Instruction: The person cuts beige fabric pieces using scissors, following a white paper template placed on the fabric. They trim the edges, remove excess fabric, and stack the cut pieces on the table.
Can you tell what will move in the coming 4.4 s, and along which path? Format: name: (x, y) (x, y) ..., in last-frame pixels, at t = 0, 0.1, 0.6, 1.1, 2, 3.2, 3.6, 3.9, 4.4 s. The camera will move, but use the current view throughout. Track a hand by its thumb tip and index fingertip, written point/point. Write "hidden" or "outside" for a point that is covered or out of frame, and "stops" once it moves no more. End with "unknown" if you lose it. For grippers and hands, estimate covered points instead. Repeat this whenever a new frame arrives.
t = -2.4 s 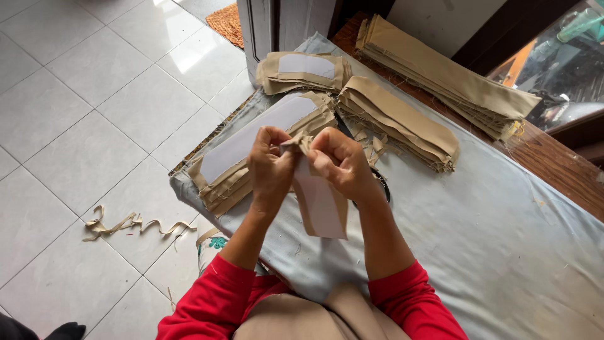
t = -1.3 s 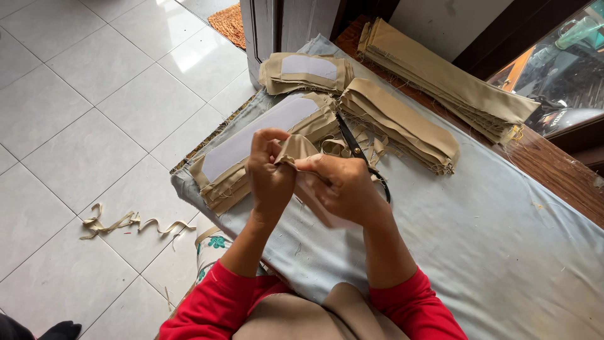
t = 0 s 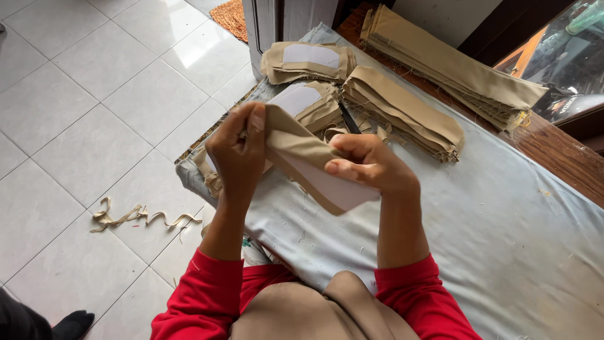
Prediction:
beige fabric collar piece: (304, 156) (299, 156) (288, 154) (288, 100) (331, 120) (334, 180) (346, 182) (336, 192) (330, 187)
left hand: (254, 107)/(261, 103) (239, 103)/(243, 101) (283, 215)/(288, 155) (343, 159)/(329, 144) (239, 112)/(235, 100) (318, 156)/(309, 153) (329, 161)/(322, 146) (311, 151)/(302, 151) (301, 151)/(301, 149)
right hand: (329, 166)/(331, 168) (344, 167)/(345, 165) (363, 145)/(360, 140) (356, 165)/(350, 140) (349, 120)/(365, 94) (326, 148)/(326, 144) (345, 138)/(348, 137) (327, 167)/(327, 158) (339, 150)/(336, 155)

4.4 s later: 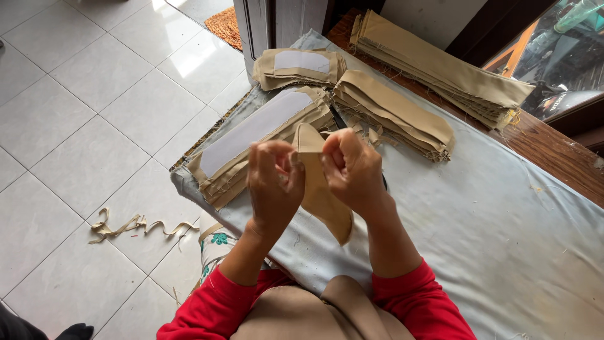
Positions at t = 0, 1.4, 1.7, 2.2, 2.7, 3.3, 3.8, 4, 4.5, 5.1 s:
beige fabric collar piece: (319, 189) (298, 199) (314, 198) (256, 143) (284, 138) (388, 109) (362, 117) stops
beige fabric piece with white template: (253, 131) (253, 131) (253, 131) (253, 131) (253, 131) (253, 131) (253, 131) (228, 146) (224, 159) (284, 181)
black scissors: (340, 121) (340, 121) (340, 121) (340, 121) (340, 121) (340, 121) (340, 121) (340, 121) (340, 121) (323, 168)
left hand: (291, 155)/(291, 152) (279, 161)/(288, 142) (306, 174)/(306, 146) (162, 135)/(161, 140) (201, 150)/(197, 136) (338, 82)/(341, 66) (265, 146)/(252, 127) (242, 159)/(218, 146) (244, 166)/(231, 154) (305, 214)/(308, 188)
right hand: (328, 153)/(325, 157) (306, 165)/(310, 168) (314, 170)/(319, 173) (340, 148)/(341, 152) (349, 134)/(343, 118) (445, 129)/(449, 124) (407, 105)/(404, 101) (330, 137)/(325, 132) (317, 185)/(313, 183) (365, 186)/(372, 174)

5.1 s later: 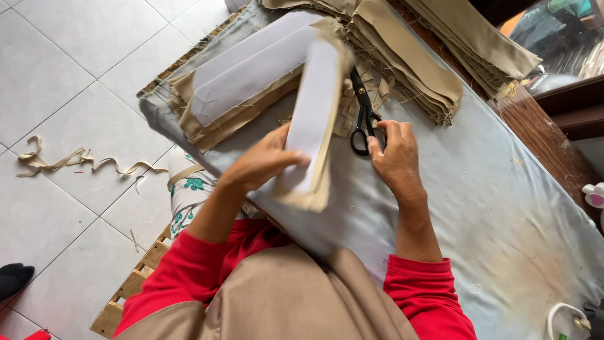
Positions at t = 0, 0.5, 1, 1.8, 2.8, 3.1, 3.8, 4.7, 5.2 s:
beige fabric piece with white template: (315, 118) (339, 83) (316, 85) (299, 98) outside outside (364, 29) (358, 33) (343, 38)
black scissors: (364, 109) (367, 106) (372, 139) (362, 112) (331, 120) (336, 123) (352, 136) stops
left hand: (316, 162)/(317, 133) (166, 127)/(217, 137) (332, 100)/(311, 106) (332, 147)/(331, 146) (291, 19)/outside (306, 29)/(251, 8) (340, 54)/(305, 33) (342, 55)/(313, 33) (333, 67)/(294, 46)
right hand: (369, 138)/(379, 126) (368, 150)/(378, 141) (380, 175)/(366, 166) (340, 152)/(346, 136) (320, 164)/(321, 154) (327, 165)/(327, 157) (341, 174)/(339, 169) stops

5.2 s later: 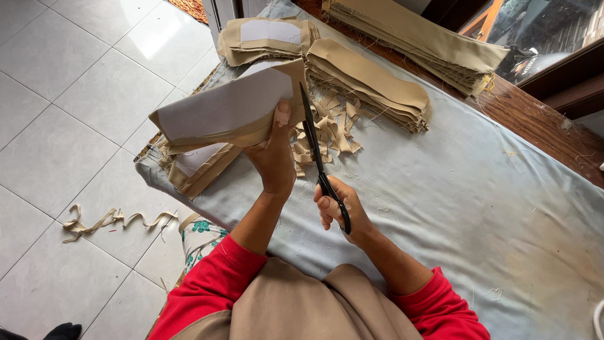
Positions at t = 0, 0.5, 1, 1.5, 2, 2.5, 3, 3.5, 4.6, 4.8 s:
beige fabric piece with white template: (229, 107) (231, 105) (237, 112) (237, 113) (238, 116) (239, 118) (241, 122) (243, 124) (217, 120) (215, 119)
black scissors: (318, 162) (319, 162) (322, 161) (320, 162) (322, 163) (322, 164) (320, 174) (321, 174) (323, 187) (324, 192)
left hand: (285, 109)/(250, 98) (286, 107)/(256, 97) (294, 116)/(270, 105) (295, 115)/(273, 106) (301, 120)/(279, 108) (302, 119)/(286, 111) (283, 133)/(276, 123) (283, 141)/(278, 129) (244, 133)/(245, 127) (250, 129)/(250, 121)
right hand: (316, 197)/(315, 199) (315, 195)/(318, 201) (317, 194)/(318, 198) (312, 197)/(317, 204) (313, 195)/(319, 206) (314, 195)/(318, 206) (317, 210)/(318, 211) (316, 210)/(318, 213) (333, 228)/(330, 223) (336, 234)/(334, 229)

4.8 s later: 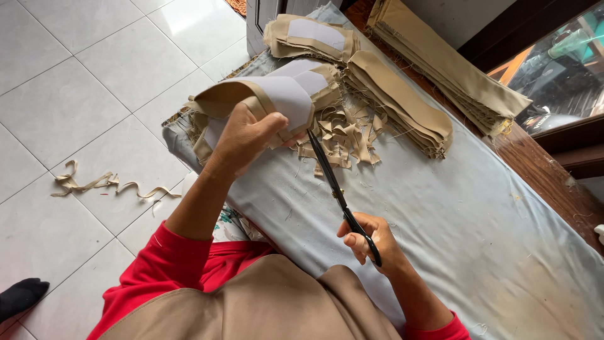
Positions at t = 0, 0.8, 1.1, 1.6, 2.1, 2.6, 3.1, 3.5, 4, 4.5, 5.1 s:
beige fabric piece with white template: (262, 102) (266, 102) (266, 102) (263, 98) (313, 178) (310, 204) (300, 174) (274, 157) (265, 139) (269, 145) (274, 144)
black scissors: (340, 196) (346, 191) (344, 189) (344, 188) (335, 140) (386, 128) (374, 124) (365, 133) (321, 177) stops
left hand: (293, 118)/(293, 111) (286, 123)/(289, 122) (304, 117)/(307, 112) (295, 114)/(295, 107) (322, 231)/(323, 235) (291, 249)/(298, 241) (333, 224)/(330, 162) (295, 129)/(304, 115) (284, 121)/(282, 107) (301, 136)/(297, 123) (302, 137)/(299, 122)
right hand: (344, 239)/(342, 235) (349, 229)/(352, 232) (349, 229)/(354, 233) (345, 230)/(350, 235) (325, 170)/(328, 181) (362, 148)/(366, 176) (350, 154)/(358, 174) (351, 166)/(344, 171) (318, 213)/(309, 215) (316, 211)/(308, 218) (314, 211)/(309, 223)

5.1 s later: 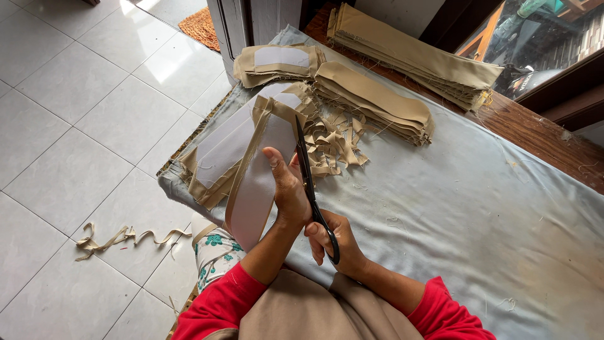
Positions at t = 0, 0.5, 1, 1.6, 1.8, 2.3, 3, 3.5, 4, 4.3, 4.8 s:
beige fabric piece with white template: (259, 170) (254, 170) (241, 162) (243, 162) (241, 161) (243, 160) (242, 163) (257, 153) (262, 148) (261, 147) (226, 123)
black scissors: (310, 192) (312, 192) (318, 194) (320, 195) (316, 193) (318, 195) (315, 195) (327, 180) (331, 173) (331, 170) (325, 181)
left hand: (282, 157)/(278, 143) (270, 149)/(264, 133) (263, 152)/(262, 135) (264, 156)/(265, 138) (260, 145)/(255, 120) (258, 149)/(254, 122) (259, 151)/(254, 128) (284, 146)/(281, 130) (292, 148)/(287, 132) (292, 148)/(289, 133) (238, 112)/(248, 105)
right hand: (309, 224)/(308, 236) (309, 224)/(312, 238) (318, 233)/(317, 233) (319, 230)/(318, 234) (316, 229)/(316, 235) (322, 233)/(316, 236) (313, 234)/(316, 240) (324, 214)/(323, 225) (329, 198)/(323, 213) (328, 198)/(325, 215) (333, 217)/(332, 221)

